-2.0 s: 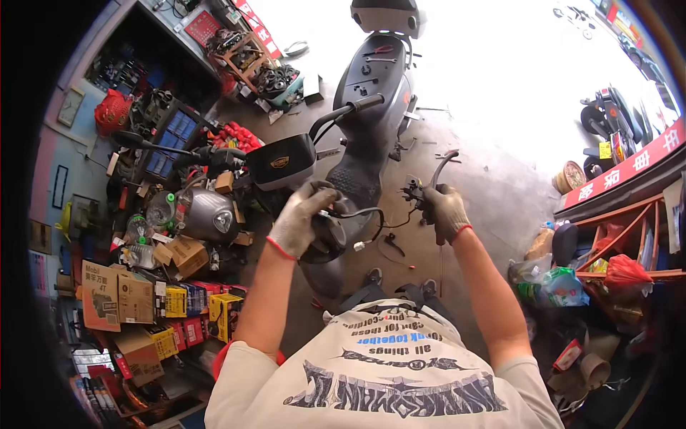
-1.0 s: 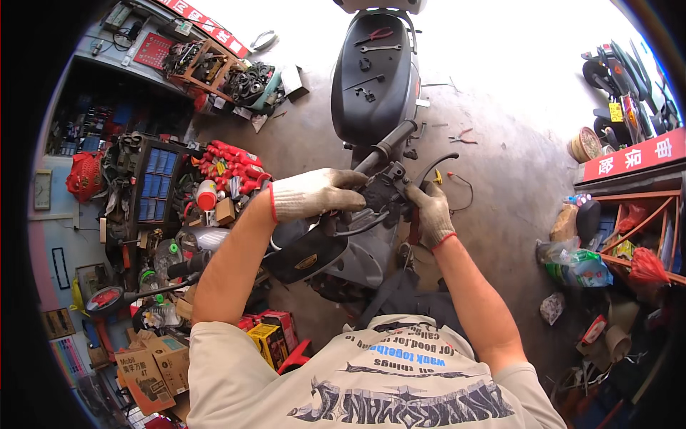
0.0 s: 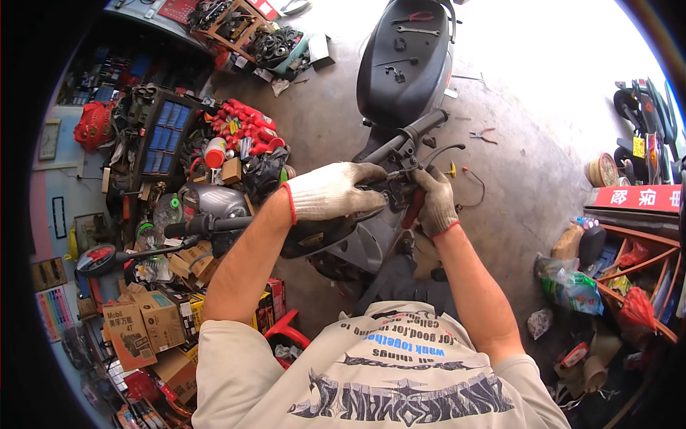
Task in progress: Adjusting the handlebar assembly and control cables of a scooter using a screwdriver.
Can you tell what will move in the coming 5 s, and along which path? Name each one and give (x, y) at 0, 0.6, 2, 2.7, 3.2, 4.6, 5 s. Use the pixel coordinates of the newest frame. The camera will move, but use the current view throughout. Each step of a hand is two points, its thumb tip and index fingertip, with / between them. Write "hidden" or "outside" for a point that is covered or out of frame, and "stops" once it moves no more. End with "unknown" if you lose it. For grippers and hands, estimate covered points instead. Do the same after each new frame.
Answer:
long red-handled screwdriver: (406, 223) (402, 222) (397, 219) (399, 217) (395, 219) (401, 214) (396, 212)
black brake lever assembly: (421, 164) (422, 163) (419, 162) (419, 160) (425, 154) (428, 150) (426, 148)
black switch housing with cable: (375, 191) (379, 189) (373, 189) (373, 187) (355, 187) (341, 181) (343, 178)
left hand: (380, 203)/(382, 178) (380, 203)/(382, 177) (381, 206)/(380, 173) (384, 201)/(376, 165) (376, 185)/(372, 178) (363, 156)/(371, 164) (362, 160)/(368, 164)
right hand: (416, 169)/(409, 166) (414, 167)/(407, 166) (410, 157)/(400, 160) (412, 158)/(399, 160) (403, 149)/(400, 157) (405, 142)/(401, 155) (403, 141)/(397, 150)

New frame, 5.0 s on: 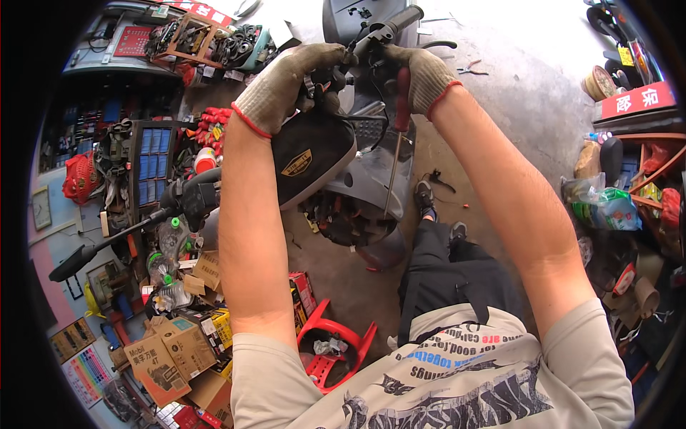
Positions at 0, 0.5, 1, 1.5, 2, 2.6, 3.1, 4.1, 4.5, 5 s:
long red-handled screwdriver: (401, 130) (398, 134) (399, 137) (399, 137) (392, 140) (401, 134) (412, 136) (416, 133) (410, 138) (411, 137)
black brake lever assembly: (413, 48) (411, 57) (413, 59) (412, 58) (409, 61) (410, 55) (409, 60) (413, 63) (404, 65) (406, 67)
black switch housing with cable: (322, 84) (322, 87) (322, 79) (332, 81) (331, 86) (330, 91) (335, 91) hidden hidden (307, 41)
left hand: (337, 52)/(348, 64) (338, 56)/(352, 67) (336, 37)/(350, 50) (354, 53)/(364, 70) (347, 58)/(362, 72) (349, 60)/(362, 63) (353, 57)/(365, 63) unknown
right hand: (385, 47)/(381, 60) (386, 51)/(380, 60) (383, 59)/(380, 64) (382, 60)/(381, 66) (376, 66)/(381, 72) (379, 58)/(375, 63) (382, 68)/(380, 71) stops

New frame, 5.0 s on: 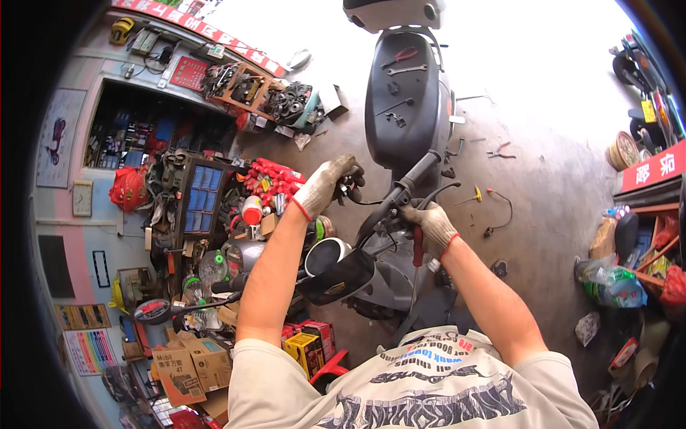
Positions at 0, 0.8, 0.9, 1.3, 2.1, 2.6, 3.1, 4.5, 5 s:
long red-handled screwdriver: (417, 264) (417, 264) (416, 264) (416, 265) (413, 262) (417, 260) (420, 261) (487, 216) (486, 234)
black switch housing with cable: (346, 186) (392, 194) (393, 194) (393, 194) (393, 195) (395, 194) (393, 192) stops
left hand: (351, 159)/(361, 173) (386, 179)/(389, 174) (388, 178)/(392, 172) (386, 176)/(392, 181) (394, 178)/(396, 179) (398, 182)/(402, 182) (403, 194)/(404, 183) stops
right hand: (401, 206)/(403, 206) (400, 208)/(399, 205) (398, 208)/(399, 207) (397, 209)/(398, 209) (395, 207)/(399, 207) (394, 210)/(403, 210) (398, 206)/(405, 209) (551, 209)/(543, 213) (532, 238)/(530, 234)

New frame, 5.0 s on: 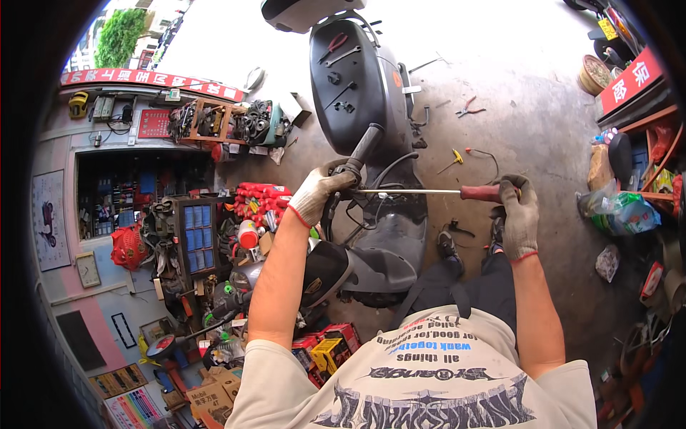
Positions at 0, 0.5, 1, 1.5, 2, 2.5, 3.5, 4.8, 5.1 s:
long red-handled screwdriver: (456, 192) (451, 216) (450, 216) (448, 215) (441, 221) (433, 227) stops
left hand: (353, 176)/(359, 165) (354, 174)/(357, 164) (353, 173)/(356, 162) (354, 173)/(356, 163) (354, 173)/(356, 164) (346, 167)/(355, 162) (339, 162)/(349, 164) stops
right hand: (507, 182)/(505, 179) (503, 215)/(499, 213) unknown

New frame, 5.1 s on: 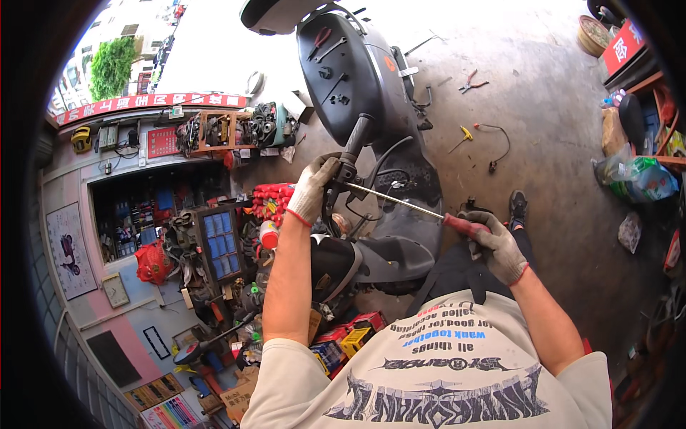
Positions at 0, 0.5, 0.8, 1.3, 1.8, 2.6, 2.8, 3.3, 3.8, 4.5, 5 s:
right hand: (481, 224)/(469, 218) (483, 220)/(469, 221) (483, 218)/(472, 216) (489, 213)/(474, 212) (491, 216)/(475, 217) (491, 211)/(477, 211) (494, 210)/(477, 211) (491, 213)/(475, 215) stops

